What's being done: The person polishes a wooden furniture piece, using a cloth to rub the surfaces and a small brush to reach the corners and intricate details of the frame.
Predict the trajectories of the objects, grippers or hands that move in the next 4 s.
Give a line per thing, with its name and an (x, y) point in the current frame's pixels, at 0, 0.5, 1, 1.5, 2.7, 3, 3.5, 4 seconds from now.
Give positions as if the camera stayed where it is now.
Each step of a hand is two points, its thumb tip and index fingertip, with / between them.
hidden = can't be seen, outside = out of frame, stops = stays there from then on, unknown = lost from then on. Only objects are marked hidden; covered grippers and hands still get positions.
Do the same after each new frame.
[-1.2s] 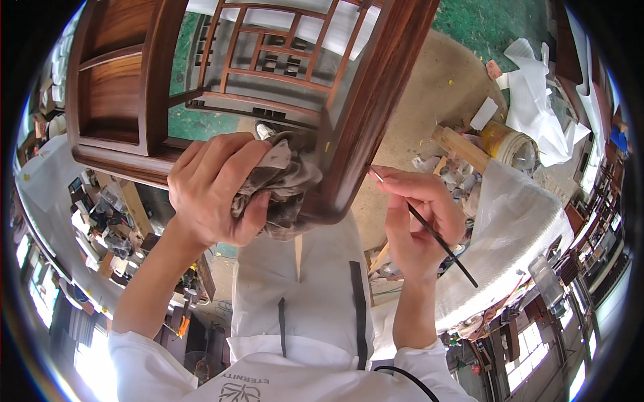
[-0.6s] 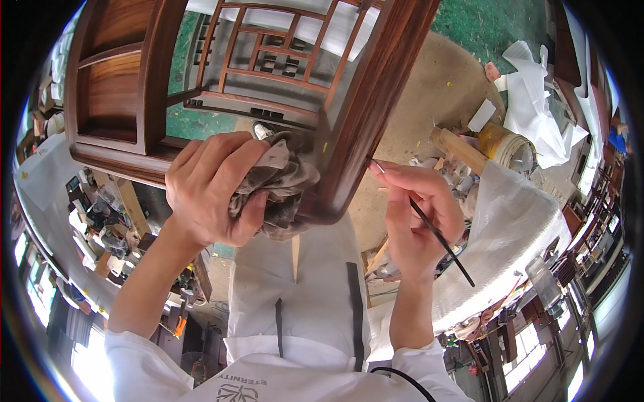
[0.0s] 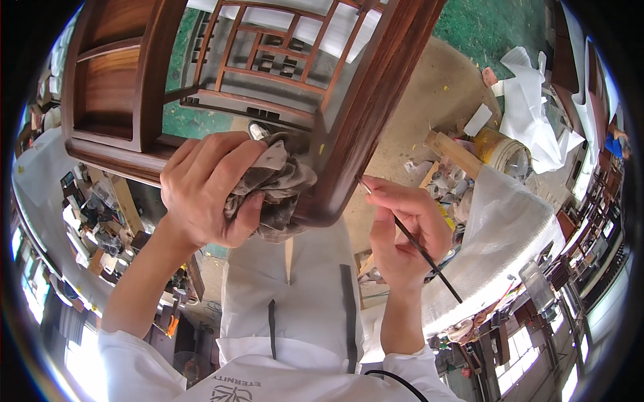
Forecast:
stained grey-brown cloth: (273, 185) (274, 185) (274, 184) (369, 179) (277, 163) stops
thin black-handled brush: (411, 237) (408, 243) (428, 229) (477, 234) (430, 214) (433, 211) (441, 203) (448, 186)
left hand: (254, 191)/(259, 143) (255, 191)/(260, 143) (256, 191)/(261, 144) (361, 185)/(398, 157) (266, 154)/(267, 114) stops
right hand: (379, 204)/(380, 196) (374, 213)/(377, 200) (398, 187)/(402, 176) (466, 197)/(466, 189) (406, 187)/(408, 175) (408, 181)/(411, 173) (416, 175)/(422, 165) (417, 154)/(421, 143)

